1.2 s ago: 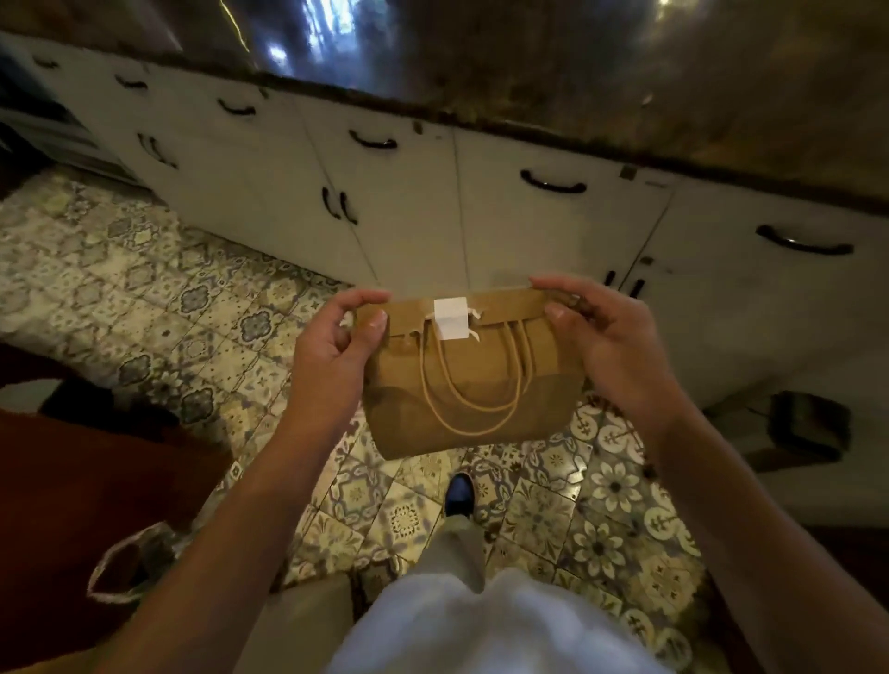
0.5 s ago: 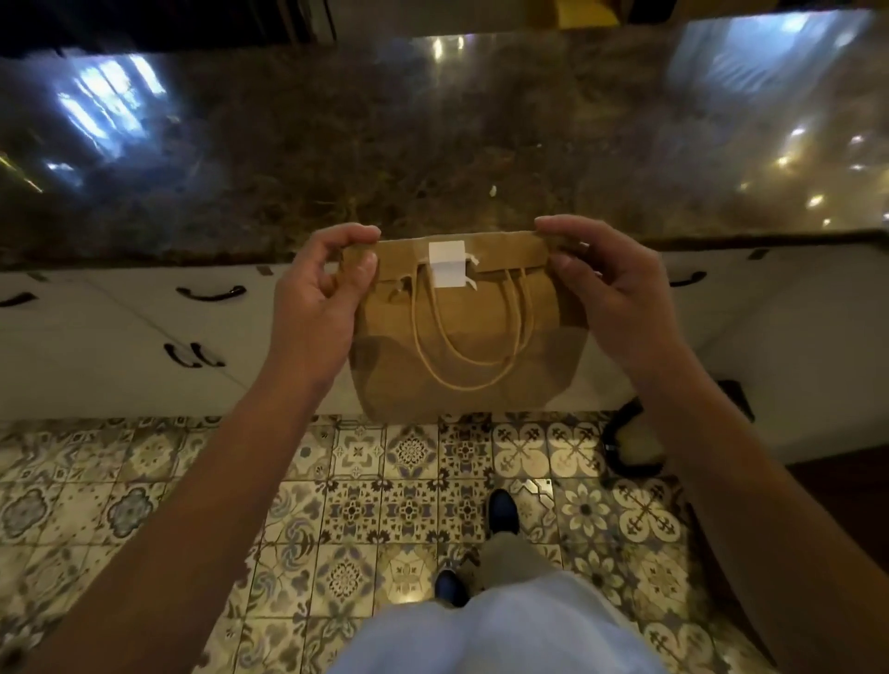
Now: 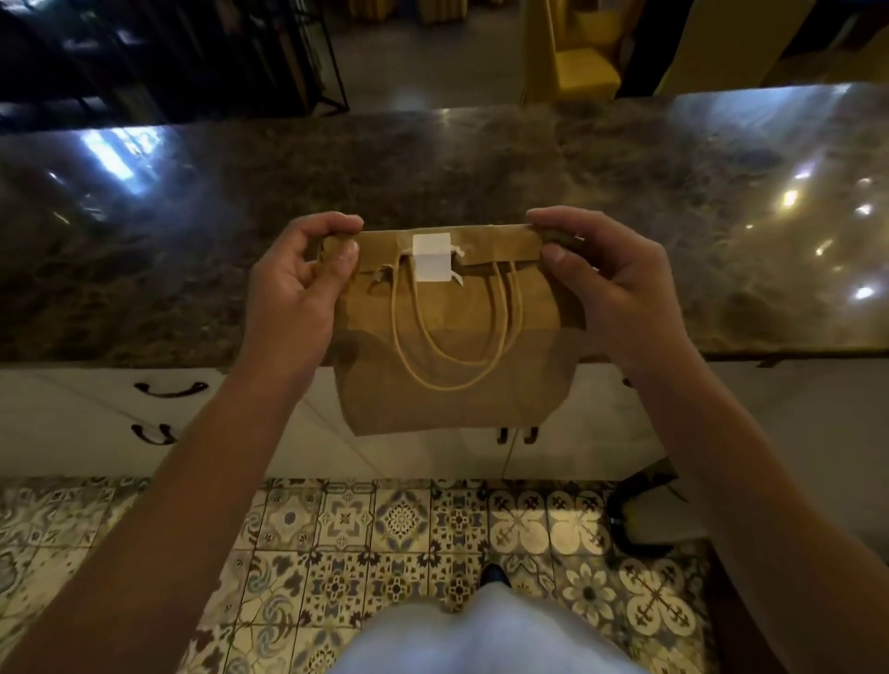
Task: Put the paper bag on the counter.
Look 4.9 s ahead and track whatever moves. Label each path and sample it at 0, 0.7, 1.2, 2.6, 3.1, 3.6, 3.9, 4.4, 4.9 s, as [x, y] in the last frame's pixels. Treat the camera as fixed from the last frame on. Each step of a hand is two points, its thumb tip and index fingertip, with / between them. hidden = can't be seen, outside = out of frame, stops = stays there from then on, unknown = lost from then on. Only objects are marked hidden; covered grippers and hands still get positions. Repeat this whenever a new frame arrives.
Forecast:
brown paper bag: [454, 331] [414, 164] [416, 97] [436, 99] [436, 99] [435, 104] [440, 116] stops
left hand: [349, 242]/[356, 220] [324, 59]/[335, 41] [355, 15]/[358, 7] outside outside [375, 8]/outside [412, 35]/[408, 37] [420, 33]/[416, 37] [412, 31]/[411, 21]
right hand: [549, 252]/[534, 218] [489, 71]/[478, 40] [473, 12]/outside [477, 6]/outside outside [429, 25]/outside [425, 43]/[430, 37] [427, 46]/[431, 44] [433, 50]/[436, 32]

